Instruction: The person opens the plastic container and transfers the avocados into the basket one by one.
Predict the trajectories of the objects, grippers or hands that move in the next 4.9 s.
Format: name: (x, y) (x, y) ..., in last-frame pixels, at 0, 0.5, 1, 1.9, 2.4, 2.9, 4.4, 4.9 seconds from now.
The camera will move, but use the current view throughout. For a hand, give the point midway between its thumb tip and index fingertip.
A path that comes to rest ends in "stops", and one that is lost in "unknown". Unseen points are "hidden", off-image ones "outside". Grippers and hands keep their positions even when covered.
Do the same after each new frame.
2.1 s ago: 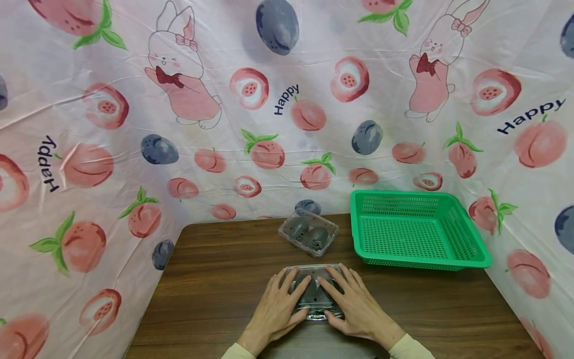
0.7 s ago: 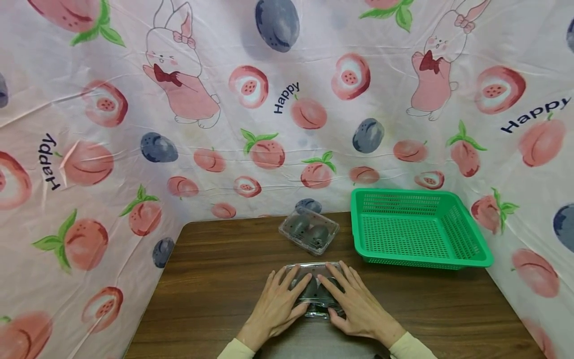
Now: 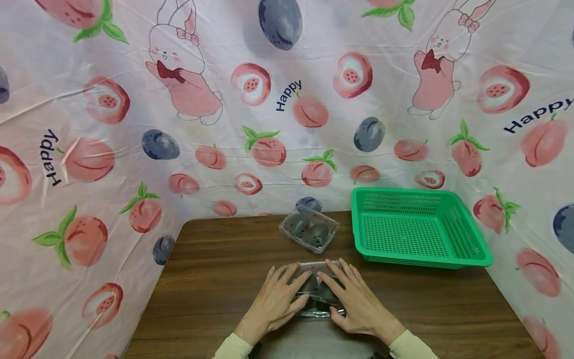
clear plastic clamshell container: (315, 289) (315, 290) (314, 290) (315, 288) (316, 284) (316, 280) stops
left hand: (299, 282) (299, 286) (298, 286) (294, 279) (290, 277) (286, 271) (287, 254) (287, 248)
right hand: (314, 290) (314, 289) (313, 288) (321, 280) (328, 277) (334, 275) (329, 293) (329, 292)

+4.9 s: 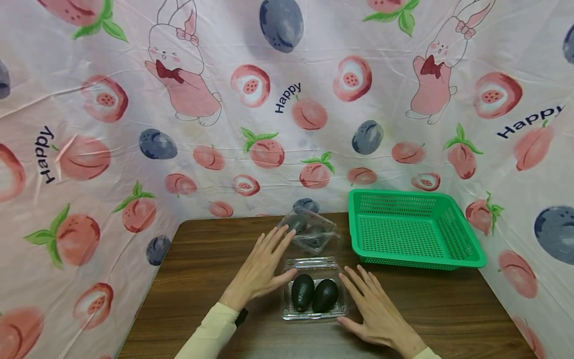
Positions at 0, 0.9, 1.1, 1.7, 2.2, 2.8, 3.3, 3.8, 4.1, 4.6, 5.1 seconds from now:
left hand: (286, 250) (286, 242) (286, 240) (285, 235) (286, 233) (286, 230) (285, 230) (281, 235) (279, 242) (277, 257) (276, 271)

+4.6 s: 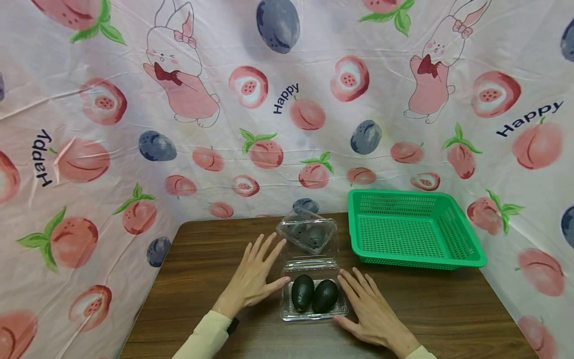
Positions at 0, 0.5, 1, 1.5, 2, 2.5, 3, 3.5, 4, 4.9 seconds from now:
left hand: (277, 257) (276, 272) (279, 287) (281, 292) (281, 292) unknown

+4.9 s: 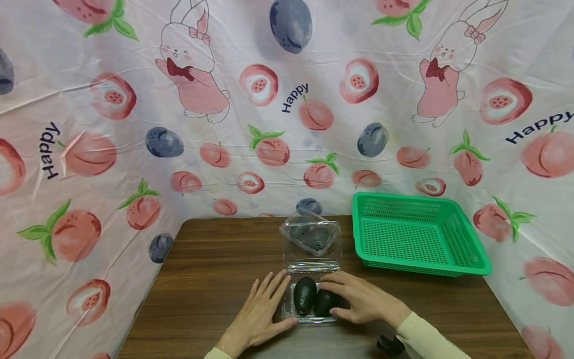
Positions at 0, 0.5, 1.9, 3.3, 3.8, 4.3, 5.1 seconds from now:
dark green avocado: (326, 301) (327, 302) (325, 302) (324, 295) (325, 292) (328, 284) (338, 271)
right hand: (314, 296) (314, 298) (309, 299) (311, 292) (312, 288) (316, 284) (327, 269)

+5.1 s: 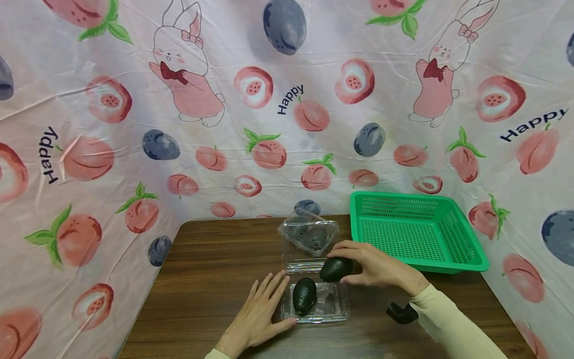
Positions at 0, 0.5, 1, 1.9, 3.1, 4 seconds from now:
dark green avocado: (336, 269) (342, 259) (352, 244) (372, 225) (394, 214) (404, 215)
right hand: (325, 268) (332, 259) (341, 245) (359, 226) (380, 215) (389, 215)

